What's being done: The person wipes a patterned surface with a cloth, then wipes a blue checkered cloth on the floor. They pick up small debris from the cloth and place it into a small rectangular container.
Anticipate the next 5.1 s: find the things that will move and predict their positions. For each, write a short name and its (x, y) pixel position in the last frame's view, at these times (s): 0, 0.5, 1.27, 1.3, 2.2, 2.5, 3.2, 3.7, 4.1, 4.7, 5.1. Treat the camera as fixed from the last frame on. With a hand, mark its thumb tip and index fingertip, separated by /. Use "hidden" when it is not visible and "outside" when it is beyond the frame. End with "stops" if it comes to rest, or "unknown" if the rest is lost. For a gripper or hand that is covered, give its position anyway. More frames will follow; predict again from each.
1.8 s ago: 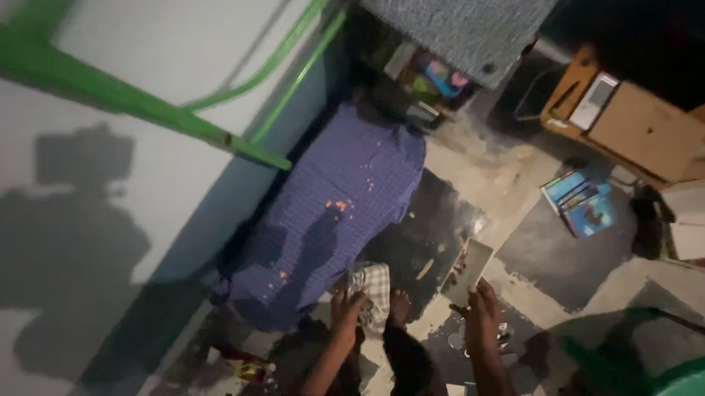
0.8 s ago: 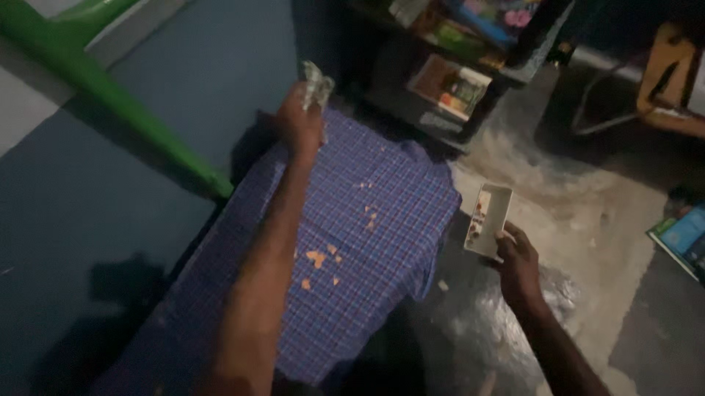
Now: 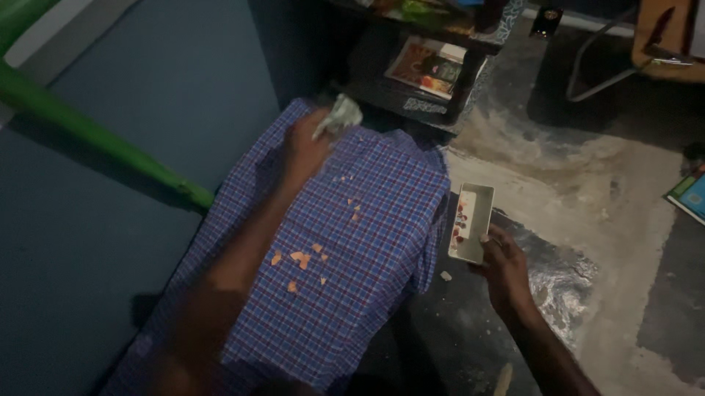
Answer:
grey and white checkered rag: (340, 116) (345, 159) (349, 135) (348, 131) (364, 175) (379, 185) (507, 198) (507, 224) stops
small white rectangular container: (471, 223) (467, 221) (465, 223) (464, 224) (467, 226) (477, 231) (538, 289) (568, 210) (483, 215) (467, 213) (457, 219)
left hand: (330, 133)/(334, 117) (335, 161)/(338, 148) (342, 146)/(346, 130) (342, 141)/(345, 126) (338, 164)/(340, 149) (344, 177)/(341, 167) (486, 180)/(498, 152) (362, 165)/(359, 153) (367, 219)/(370, 212) (407, 194)/(407, 186) (395, 173)/(399, 162)
right hand: (485, 236)/(482, 226) (480, 234)/(478, 223) (478, 237)/(474, 227) (478, 237)/(474, 226) (482, 241)/(477, 230) (494, 248)/(489, 235) (554, 315)/(551, 303) (594, 229)/(571, 219) (468, 251)/(470, 241) (489, 234)/(472, 221) (483, 237)/(462, 228)

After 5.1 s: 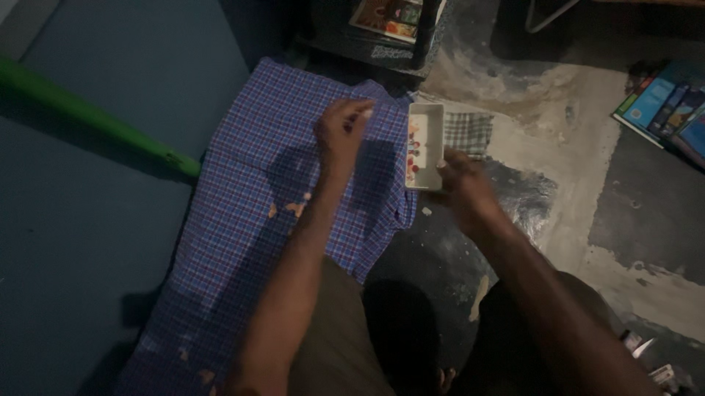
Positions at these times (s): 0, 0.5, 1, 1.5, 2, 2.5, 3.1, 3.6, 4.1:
small white rectangular container: (425, 146) (440, 140) (422, 145) (417, 144) (421, 137) (421, 137) (407, 146) (403, 144) (423, 139)
left hand: (367, 114)/(369, 103) (354, 130)/(351, 125) (355, 122)/(352, 117) (409, 129)/(415, 123) (326, 143)/(333, 137) (327, 157)/(330, 150) (398, 131)/(403, 121) (386, 116)/(387, 108) (323, 154)/(326, 149)
right hand: (447, 157)/(430, 155) (456, 158)/(448, 147) (441, 156)/(429, 151) (435, 154)/(421, 149) (439, 149)/(430, 144) (439, 151)/(430, 145) (425, 155)/(413, 151) (424, 151)/(410, 149) (440, 154)/(428, 153)

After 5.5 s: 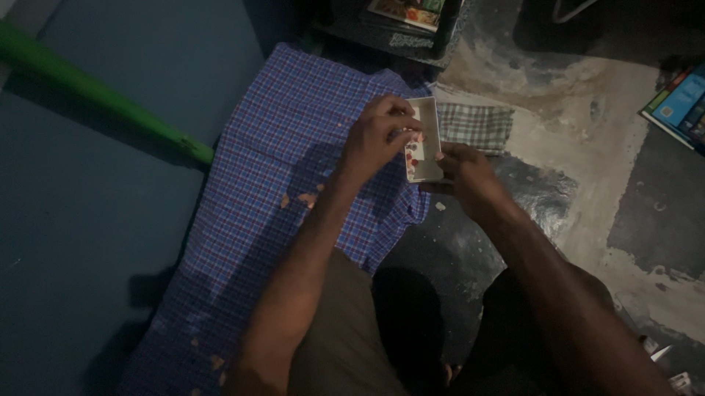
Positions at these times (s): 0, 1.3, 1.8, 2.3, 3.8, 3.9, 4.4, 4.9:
left hand: (416, 136)/(420, 128) (364, 150)/(361, 144) (406, 133)/(410, 121) (333, 112)/(334, 106) (358, 105)/(361, 97) (341, 115)/(341, 107) (334, 125)/(335, 118) (333, 109)/(334, 105)

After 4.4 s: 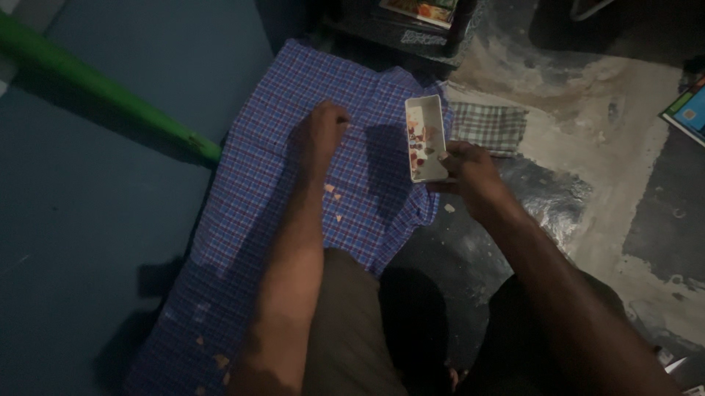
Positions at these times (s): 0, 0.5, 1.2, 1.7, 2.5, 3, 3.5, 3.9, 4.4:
small white rectangular container: (426, 139) (428, 137) (424, 136) (427, 135) (426, 136) (420, 138) (437, 129) (434, 132) (433, 134)
left hand: (344, 125)/(345, 118) (343, 109)/(345, 105) (384, 107)/(387, 98) (338, 140)/(340, 132) (346, 120)/(346, 111) (414, 125)/(419, 115) (353, 146)/(356, 140) (356, 168)/(359, 161) (363, 146)/(364, 142)

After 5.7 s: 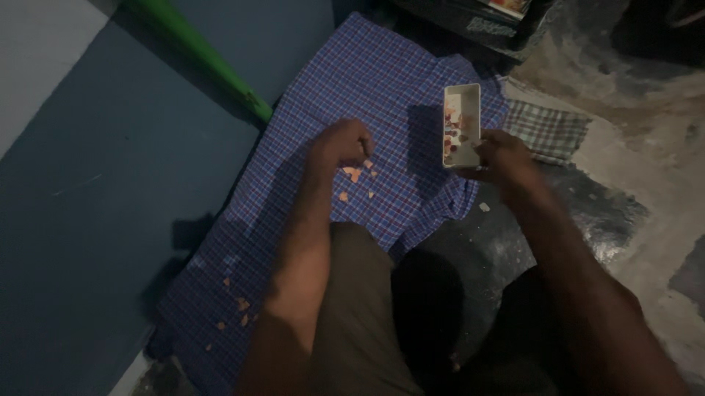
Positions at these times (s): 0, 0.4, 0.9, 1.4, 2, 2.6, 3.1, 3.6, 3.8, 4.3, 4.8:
small white rectangular container: (462, 125) (463, 128) (457, 131) (455, 132) (444, 136) (447, 134) (448, 134) (438, 141) (435, 141) stops
left hand: (360, 158)/(368, 155) (367, 163)/(370, 160) (378, 173)/(369, 162) (381, 162)/(375, 154) (425, 119)/(426, 114) (368, 177)/(366, 168) (377, 170)/(372, 164) (429, 135)/(431, 127) (426, 134)/(422, 123) (327, 138)/(326, 142) (328, 162)/(334, 159)
right hand: (478, 143)/(475, 139) (481, 148)/(475, 140) (474, 144)/(470, 143) (474, 145)/(472, 143) (461, 149)/(455, 146) (463, 149)/(460, 144) (467, 147)/(461, 143) (456, 152)/(448, 149) (455, 152)/(446, 149) (452, 154)/(447, 147) (449, 151)/(446, 148)

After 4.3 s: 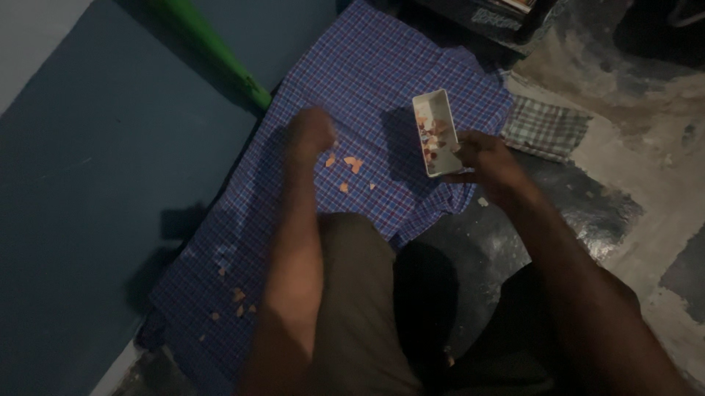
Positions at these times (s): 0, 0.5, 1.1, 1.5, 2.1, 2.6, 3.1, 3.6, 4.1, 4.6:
large orange flake: (354, 164) (354, 164) (354, 164) (354, 164) (354, 164) (356, 164) (409, 132) (422, 141) (432, 135) (433, 134)
oblong orange flake: (329, 162) (329, 161) (379, 132) hidden hidden hidden hidden hidden hidden hidden
left hand: (328, 128)/(326, 132) (328, 152)/(334, 149) (379, 133)/(375, 124) (421, 134)/(422, 122) (341, 159)/(339, 153) (348, 162)/(348, 156) (407, 136)/(402, 128) (380, 127)/(378, 127) (355, 173)/(347, 159) (358, 173)/(353, 159)
right hand: (456, 147)/(451, 139) (454, 143)/(450, 140) (451, 146)/(447, 142) (444, 145)/(437, 145) (448, 140)/(443, 138) (451, 143)/(445, 140) (446, 144)/(439, 143) (444, 147)/(437, 141) (453, 138)/(447, 138) (458, 142)/(453, 135)

